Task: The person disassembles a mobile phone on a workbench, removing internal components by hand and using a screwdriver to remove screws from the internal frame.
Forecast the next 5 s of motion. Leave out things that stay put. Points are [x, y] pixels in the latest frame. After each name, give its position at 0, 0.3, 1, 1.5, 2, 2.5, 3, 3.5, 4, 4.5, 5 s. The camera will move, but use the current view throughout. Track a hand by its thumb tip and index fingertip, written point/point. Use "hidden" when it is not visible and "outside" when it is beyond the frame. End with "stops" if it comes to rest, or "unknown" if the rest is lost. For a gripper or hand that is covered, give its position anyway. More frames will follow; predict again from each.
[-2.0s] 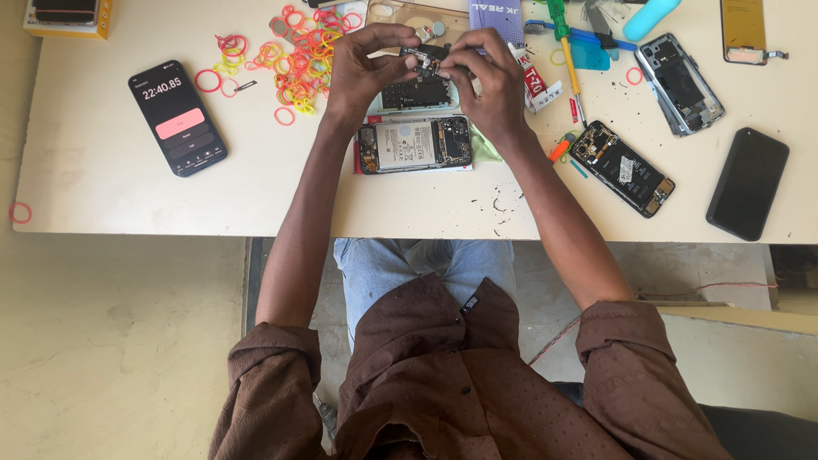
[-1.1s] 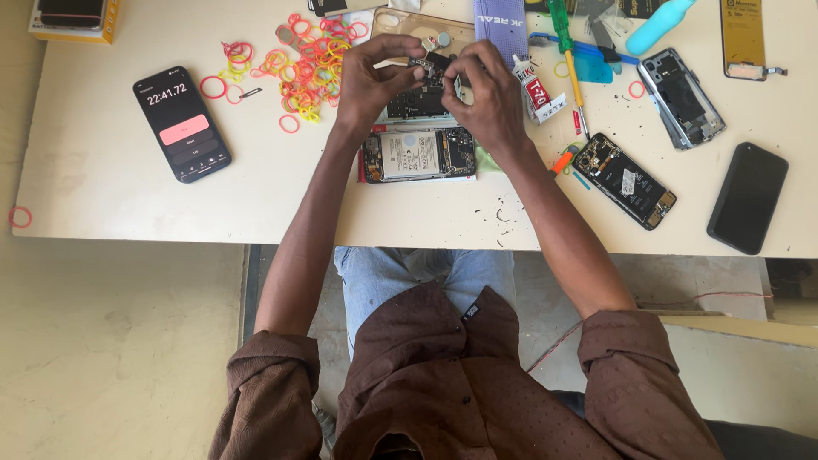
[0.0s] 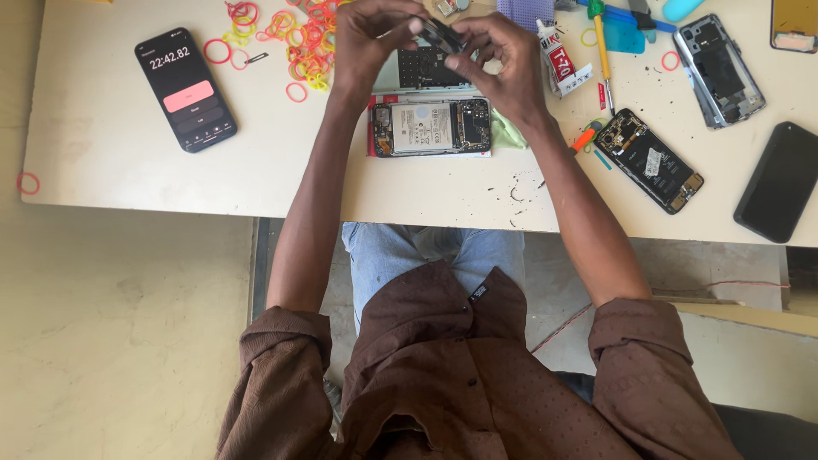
small black phone speaker module: [440, 36] [442, 48] [432, 75] [461, 24] [459, 24] [455, 29] [438, 58] [384, 126] [383, 130] stops
left hand: [419, 23]/[418, 9] [429, 42]/[430, 27] [426, 53]/[430, 39] [431, 54]/[438, 36] [434, 53]/[440, 37] [437, 56]/[443, 35] [432, 59]/[438, 45] [384, 67]/[384, 65] [368, 124]/[380, 99] [374, 116]/[375, 103] [373, 112]/[375, 100]
right hand: [450, 58]/[457, 34] [455, 53]/[460, 44] [448, 67]/[449, 62] [461, 46]/[464, 39] [458, 48]/[462, 43] [456, 53]/[462, 49] [449, 63]/[451, 47] [406, 117]/[395, 113] [411, 112]/[398, 114] [403, 152]/[390, 120] [390, 160]/[386, 122]

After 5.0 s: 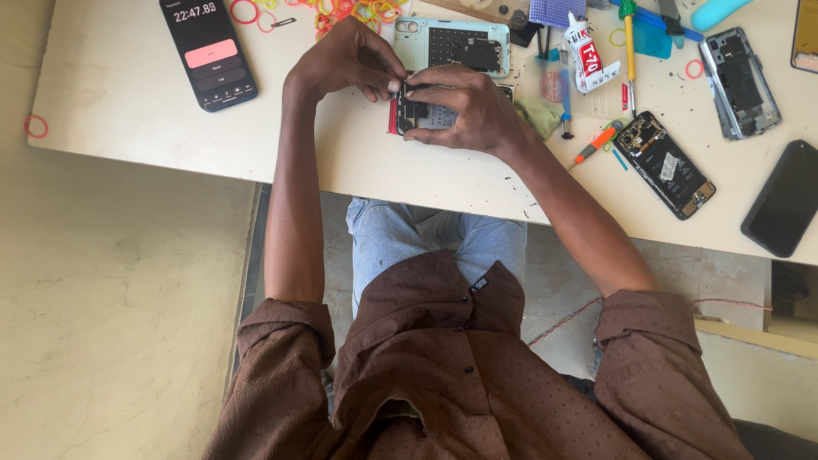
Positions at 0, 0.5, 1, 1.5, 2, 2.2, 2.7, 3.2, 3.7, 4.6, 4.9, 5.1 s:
small black phone speaker module: [406, 110] [408, 112] [413, 109] [413, 111] [425, 115] stops
left hand: [397, 87]/[400, 75] [400, 89]/[401, 78] [402, 127]/[399, 81] [399, 134]/[396, 82] [406, 134]/[409, 85] [407, 133]/[414, 83] [408, 122]/[417, 83] [407, 121]/[414, 87] [408, 120]/[413, 91] [416, 98]/[414, 83] stops
right hand: [410, 138]/[410, 98] [410, 140]/[412, 102] [411, 139]/[421, 106] [441, 94]/[437, 71] [512, 47]/[511, 39] [506, 56]/[502, 46] [496, 40]/[501, 39] [422, 100]/[425, 95] [424, 101]/[418, 100] [646, 23]/[640, 25] [677, 37]/[674, 37] [626, 51]/[640, 41]

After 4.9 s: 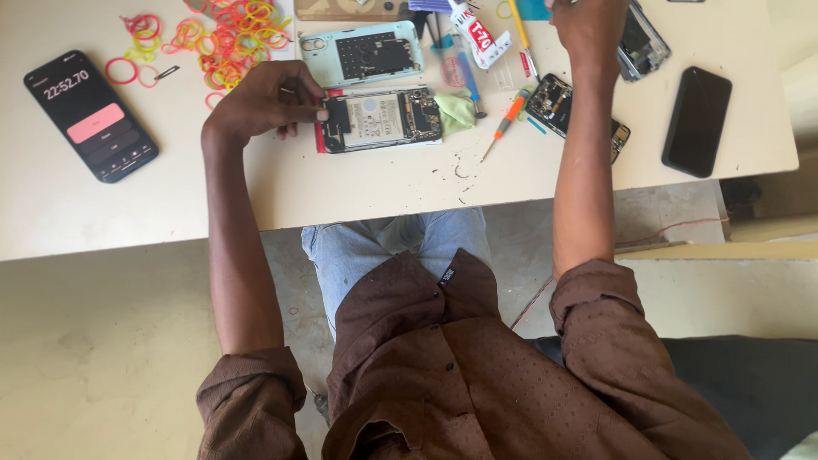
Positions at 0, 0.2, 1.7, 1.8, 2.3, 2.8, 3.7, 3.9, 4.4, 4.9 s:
orange and grey screwdriver: [506, 123] [506, 123] [325, 79] [325, 79] [320, 85] [297, 92] [301, 86] [298, 86] stops
left hand: [322, 118]/[313, 103] [324, 117]/[314, 102] [319, 116]/[330, 99] [324, 122]/[332, 102] [328, 124]/[330, 103] [282, 40]/[292, 31] [288, 72]/[311, 63] [278, 58]/[310, 61] [277, 44]/[305, 56] [265, 36]/[300, 58]
right hand: outside [515, 21]/[524, 9] [336, 60]/[332, 24] [333, 67]/[324, 25] [343, 77]/[315, 37] [308, 100]/[299, 47] [310, 101]/[331, 51] [312, 98]/[327, 53] [309, 100]/[323, 46] [311, 97]/[322, 43]

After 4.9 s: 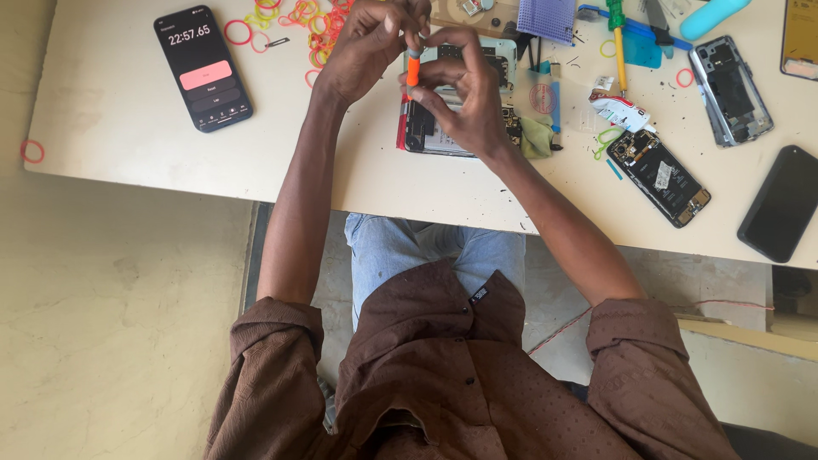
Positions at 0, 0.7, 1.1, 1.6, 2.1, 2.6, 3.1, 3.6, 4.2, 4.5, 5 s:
orange and grey screwdriver: [413, 74] [416, 75] [419, 77] [419, 77] [418, 78] [416, 79] [418, 80] [553, 16] [471, 61] [460, 64] [451, 84]
left hand: [391, 24]/[412, 51] [397, 28]/[410, 54] [401, 35]/[419, 57] [401, 35]/[419, 60] [400, 33]/[418, 59] [398, 37]/[417, 61] [396, 38]/[419, 61] outside/[406, 22] [423, 21]/[419, 20] stops
right hand: [411, 90]/[437, 41] [407, 88]/[443, 45] [408, 94]/[443, 39] [404, 92]/[445, 37] [412, 92]/[441, 39] [408, 93]/[440, 36] [407, 89]/[440, 36] [539, 18]/[535, 12] [451, 74]/[456, 70] [452, 75]/[460, 73] [437, 97]/[443, 88]

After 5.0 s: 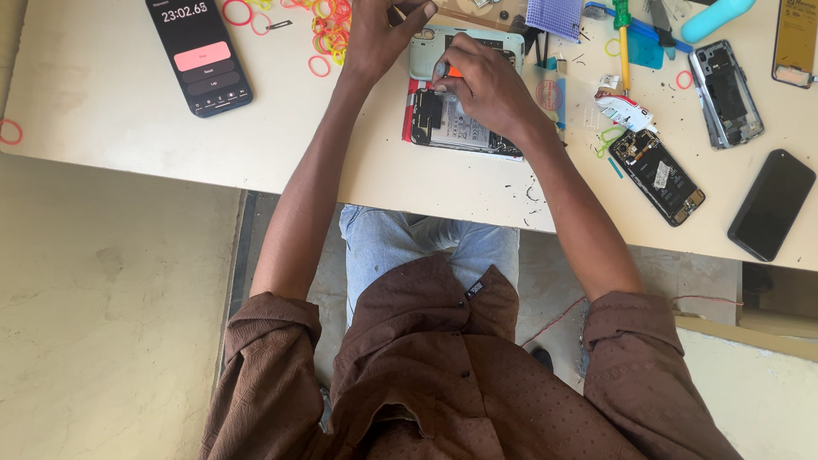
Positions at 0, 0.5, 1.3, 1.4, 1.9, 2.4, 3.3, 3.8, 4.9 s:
orange and grey screwdriver: [455, 72] [451, 74] [452, 82] [453, 80] [453, 79] [459, 82] [484, 30] [478, 33] [477, 41]
left hand: [431, 6]/[423, 3] [437, 12]/[429, 14] [433, 30]/[425, 38] [433, 31]/[425, 39] [433, 32]/[426, 38] [434, 35]/[426, 43] [429, 86]/[435, 78] [423, 94]/[429, 82] [421, 99]/[445, 65]
right hand: [440, 84]/[447, 75] [434, 86]/[442, 76] [441, 94]/[440, 85] [450, 87]/[445, 82] [449, 86]/[446, 77] [437, 89]/[434, 86] [471, 30]/[480, 14] [461, 34]/[470, 24] [465, 39]/[478, 13]

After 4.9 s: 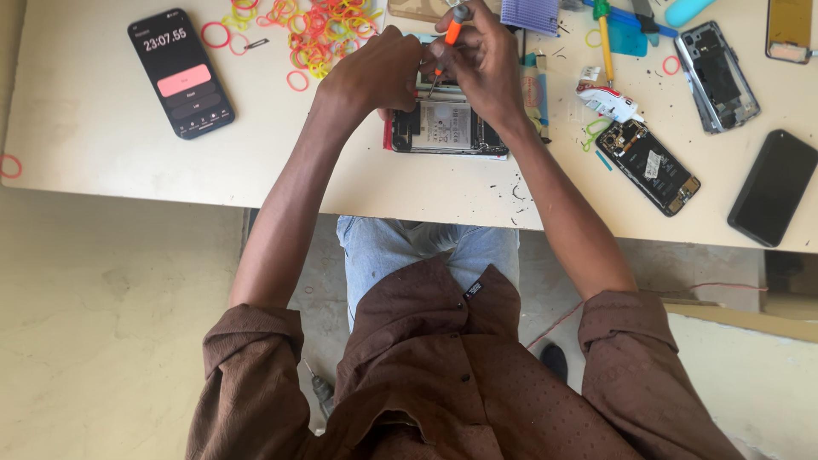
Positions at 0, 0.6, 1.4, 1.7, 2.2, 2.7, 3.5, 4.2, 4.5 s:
orange and grey screwdriver: [447, 46] [456, 35] [479, 26] [450, 40] [406, 96] [406, 96] [402, 112] [405, 105] [405, 106]
left hand: [401, 106]/[422, 71] [405, 101]/[429, 61] [408, 63]/[409, 58] [415, 53]/[420, 50] [401, 90]/[412, 71] [401, 92]/[410, 72] [390, 107]/[406, 84] [395, 102]/[411, 83] [398, 102]/[412, 85]
right hand: [434, 45]/[446, 19] [443, 33]/[456, 11] outside [454, 37]/[455, 11] [400, 101]/[395, 58] [403, 93]/[396, 58] [390, 137]/[400, 95] [393, 125]/[402, 93] [393, 126]/[402, 94]

